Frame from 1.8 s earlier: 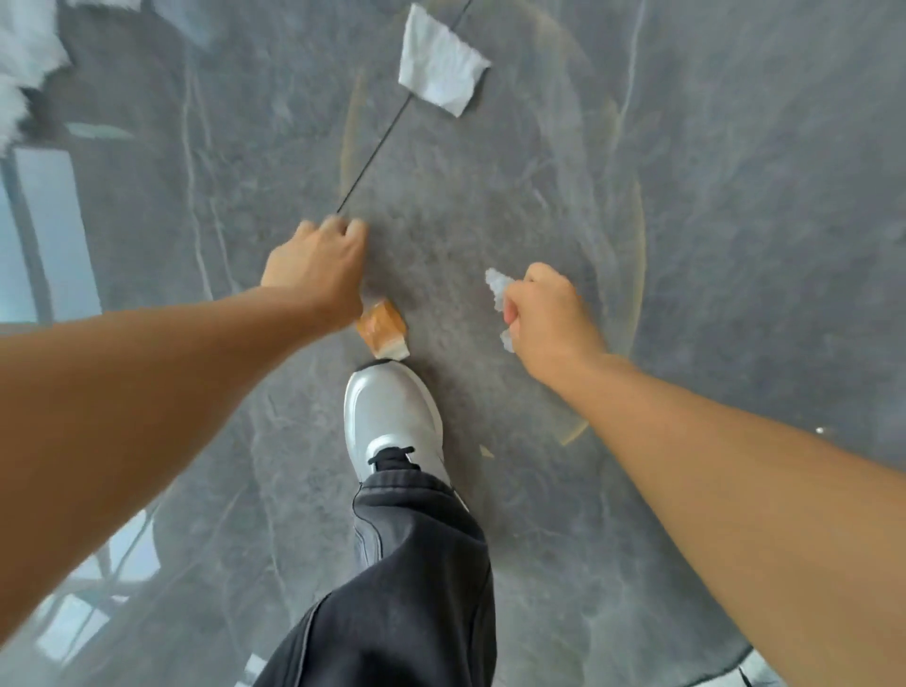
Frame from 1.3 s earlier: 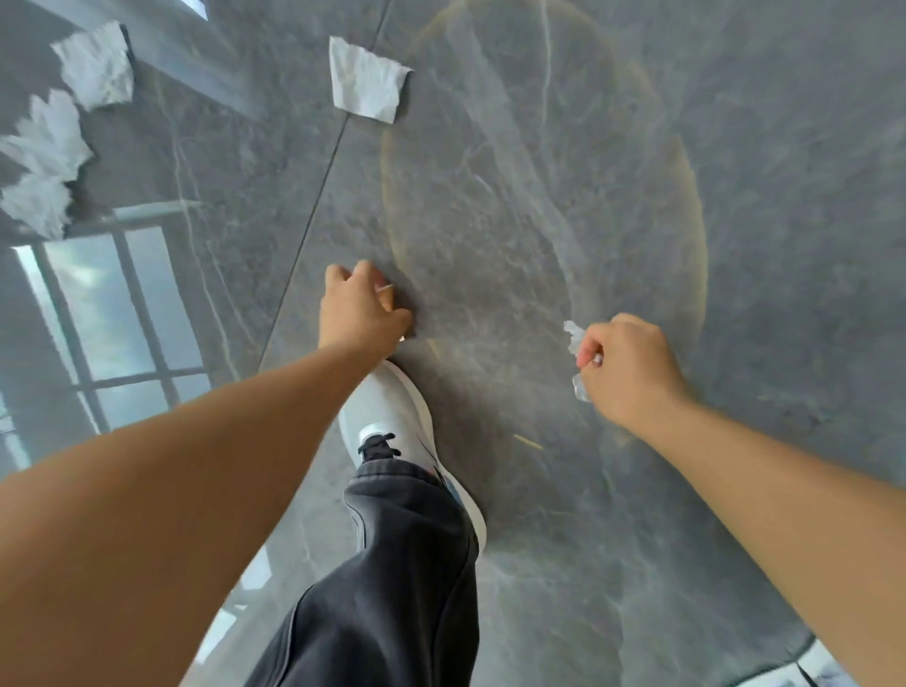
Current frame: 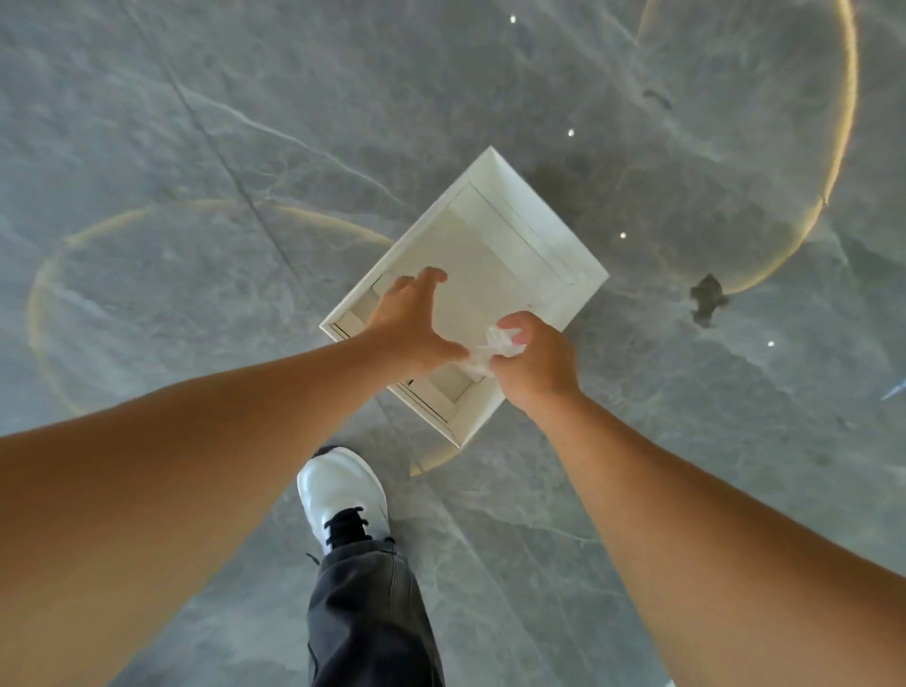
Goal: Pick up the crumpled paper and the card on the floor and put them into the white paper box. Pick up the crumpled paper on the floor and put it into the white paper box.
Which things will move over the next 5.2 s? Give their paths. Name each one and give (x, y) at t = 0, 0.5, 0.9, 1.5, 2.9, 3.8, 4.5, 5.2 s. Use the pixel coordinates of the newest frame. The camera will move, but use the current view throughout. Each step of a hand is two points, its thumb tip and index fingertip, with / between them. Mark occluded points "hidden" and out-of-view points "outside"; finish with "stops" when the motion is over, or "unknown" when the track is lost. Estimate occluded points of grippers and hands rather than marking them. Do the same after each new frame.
folded white paper piece: outside outside outside outside (255, 312) hidden hidden hidden
crumpled white paper: hidden hidden outside outside (231, 250) hidden hidden hidden
left hand: (466, 348)/(450, 278) (50, 399)/(74, 374) outside outside (225, 324)/(232, 318) (59, 373)/(92, 334) outside outside
right hand: (498, 357)/(496, 328) (306, 349)/(299, 339) outside outside (324, 293)/(310, 260) (255, 304)/(265, 279) outside outside

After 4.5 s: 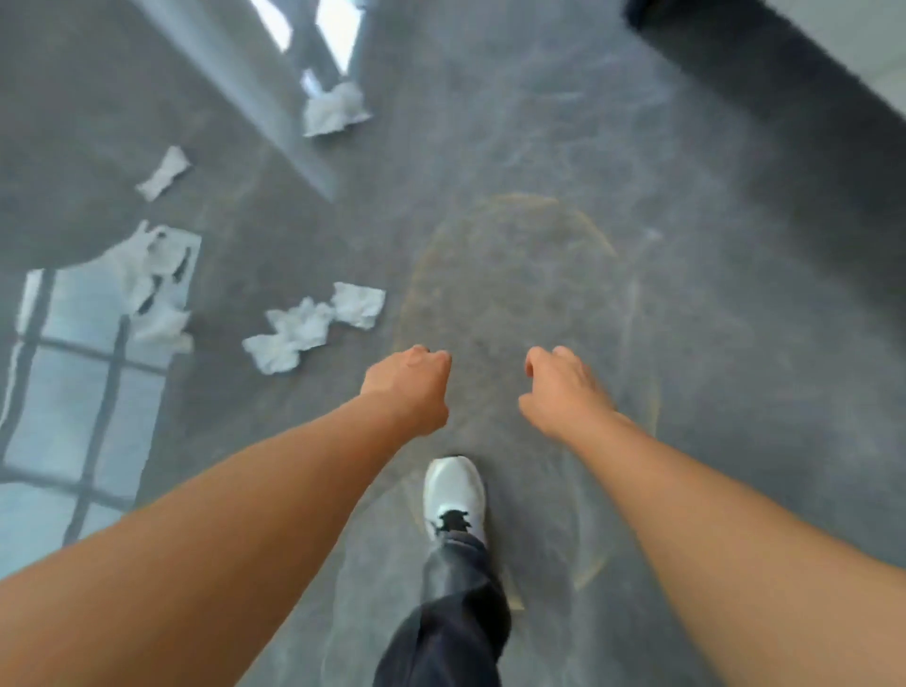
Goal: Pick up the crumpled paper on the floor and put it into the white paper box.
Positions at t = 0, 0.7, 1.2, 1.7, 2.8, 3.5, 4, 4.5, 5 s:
squarish crumpled white paper: (358, 305) (351, 302) (386, 301) (516, 314) hidden hidden hidden hidden hidden
ragged crumpled white paper: (303, 323) (301, 320) (309, 327) (407, 316) outside hidden hidden hidden hidden
left hand: (430, 398)/(437, 380) (317, 347)/(307, 319) (328, 324)/(329, 320) (452, 341)/(458, 340) outside outside (835, 648)/(834, 634) (257, 407)/(264, 397) (159, 413)/(168, 408)
right hand: (524, 391)/(530, 372) (361, 326)/(351, 303) (393, 296)/(388, 291) (530, 319)/(530, 308) outside outside outside (405, 377)/(408, 367) (230, 335)/(232, 325)

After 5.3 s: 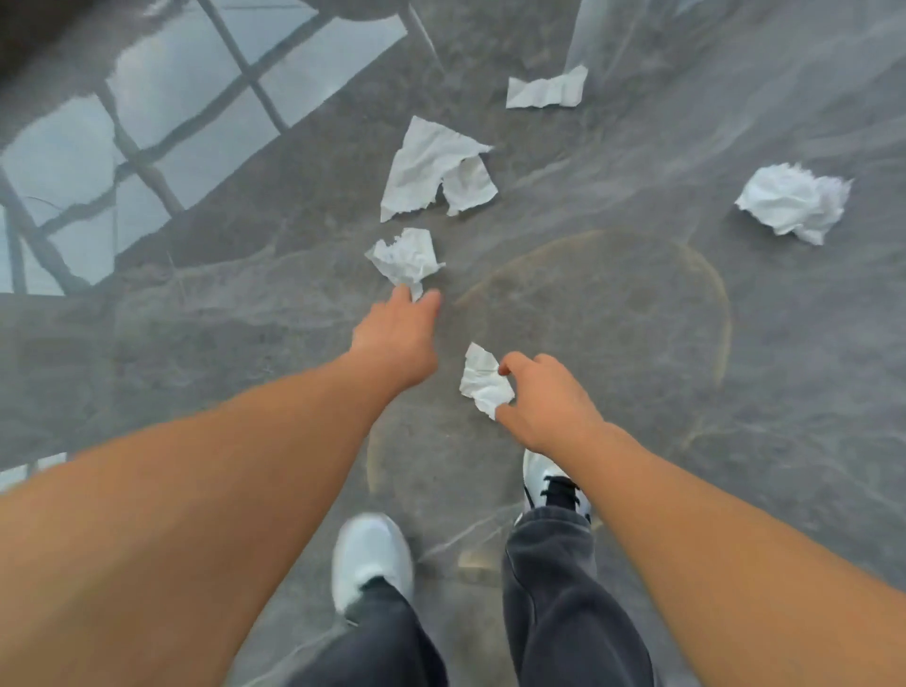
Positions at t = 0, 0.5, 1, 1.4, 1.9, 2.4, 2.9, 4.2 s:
small crumpled white paper: (484, 380) (478, 372) (461, 382) (468, 534) outside outside outside hidden
crumpled white paper: (405, 259) (416, 270) (393, 330) (428, 500) outside outside outside hidden
left hand: (416, 345)/(429, 315) (412, 296)/(419, 280) (379, 326)/(394, 328) (404, 496)/(425, 496) outside outside outside outside
right hand: (503, 403)/(501, 373) (486, 407)/(478, 387) (470, 414)/(470, 402) (465, 594)/(465, 566) outside outside outside outside

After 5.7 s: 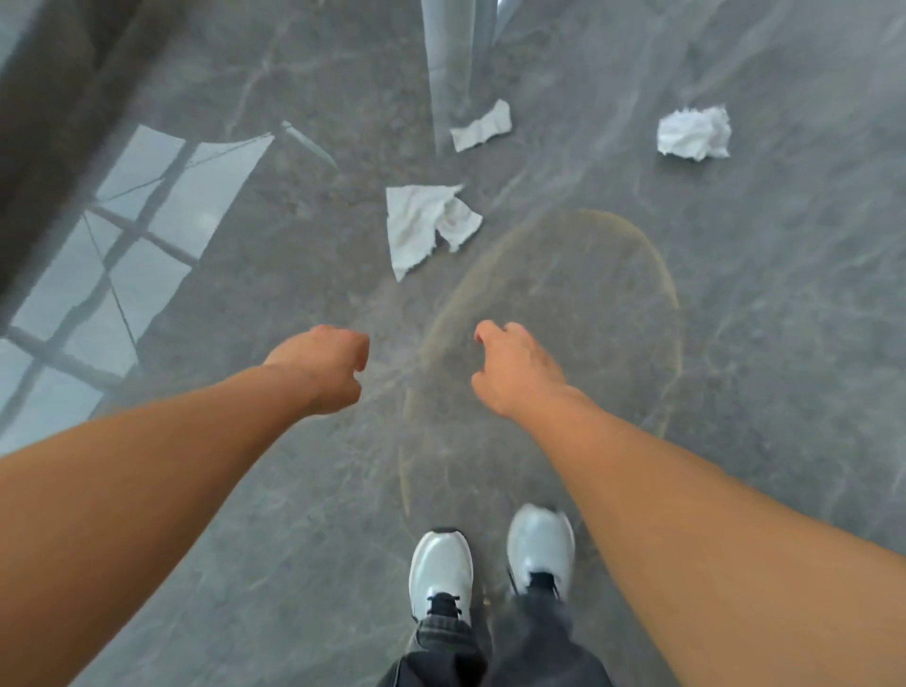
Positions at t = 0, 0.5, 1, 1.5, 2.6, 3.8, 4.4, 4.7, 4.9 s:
large triangular white paper: (415, 224) (424, 206) (425, 244) (596, 378) outside hidden hidden hidden hidden
small torn white paper: (459, 222) (456, 218) (497, 240) (689, 467) outside hidden hidden hidden hidden
left hand: (349, 380)/(360, 364) (426, 249)/(429, 196) (410, 254)/(409, 249) (572, 391)/(585, 379) outside outside (899, 291)/(882, 284) (731, 222)/(715, 216) (695, 194)/(678, 184)
right hand: (479, 370)/(479, 338) (457, 253)/(447, 228) (512, 252)/(507, 250) (726, 497)/(718, 477) outside outside outside outside outside/(904, 136)

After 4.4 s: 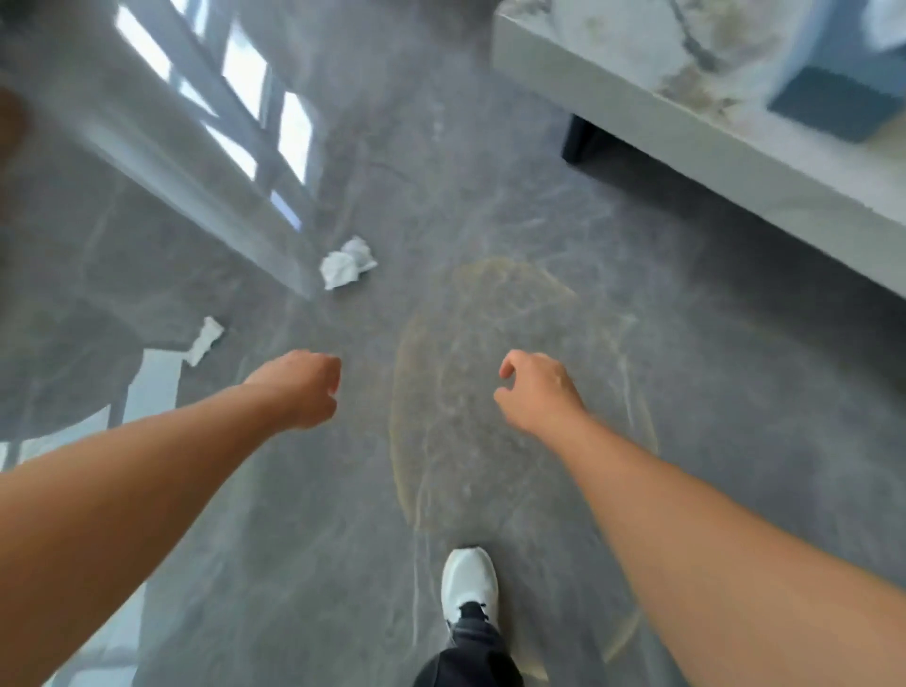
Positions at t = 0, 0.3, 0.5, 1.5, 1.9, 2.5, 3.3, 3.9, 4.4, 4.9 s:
narrow white paper strip: (204, 340) (204, 340) (204, 340) (206, 336) (252, 285) (385, 345) outside outside hidden hidden
crumpled white paper ball: (347, 263) (347, 263) (347, 263) (352, 286) (334, 275) (490, 411) outside outside outside hidden
left hand: (324, 396)/(332, 387) (222, 406)/(230, 397) (240, 375)/(245, 366) (240, 343)/(247, 343) (269, 319)/(272, 319) (377, 398)/(393, 383) outside outside outside outside
right hand: (506, 390)/(502, 380) (394, 331)/(396, 318) (350, 282)/(356, 268) (350, 281)/(357, 281) (342, 278)/(337, 276) (495, 423)/(496, 408) outside outside outside outside

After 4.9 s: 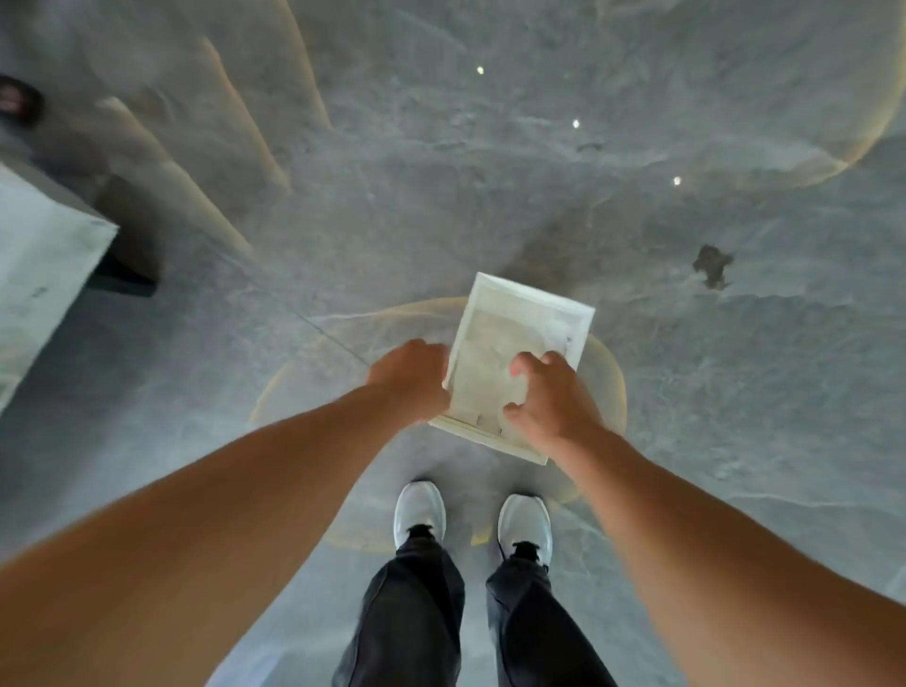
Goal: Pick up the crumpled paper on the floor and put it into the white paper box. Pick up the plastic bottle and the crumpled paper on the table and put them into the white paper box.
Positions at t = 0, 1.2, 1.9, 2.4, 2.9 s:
clear plastic bottle with red and white label: hidden outside (277, 197) (556, 352) (530, 371)
small white paper wad: hidden outside (225, 258) (508, 348) hidden
left hand: (433, 392)/(441, 374) outside (218, 263)/(230, 254) (499, 358)/(507, 348) (458, 332)/(472, 321)
right hand: (506, 402)/(512, 368) outside (299, 239)/(294, 180) (537, 377)/(578, 345) (543, 372)/(569, 365)

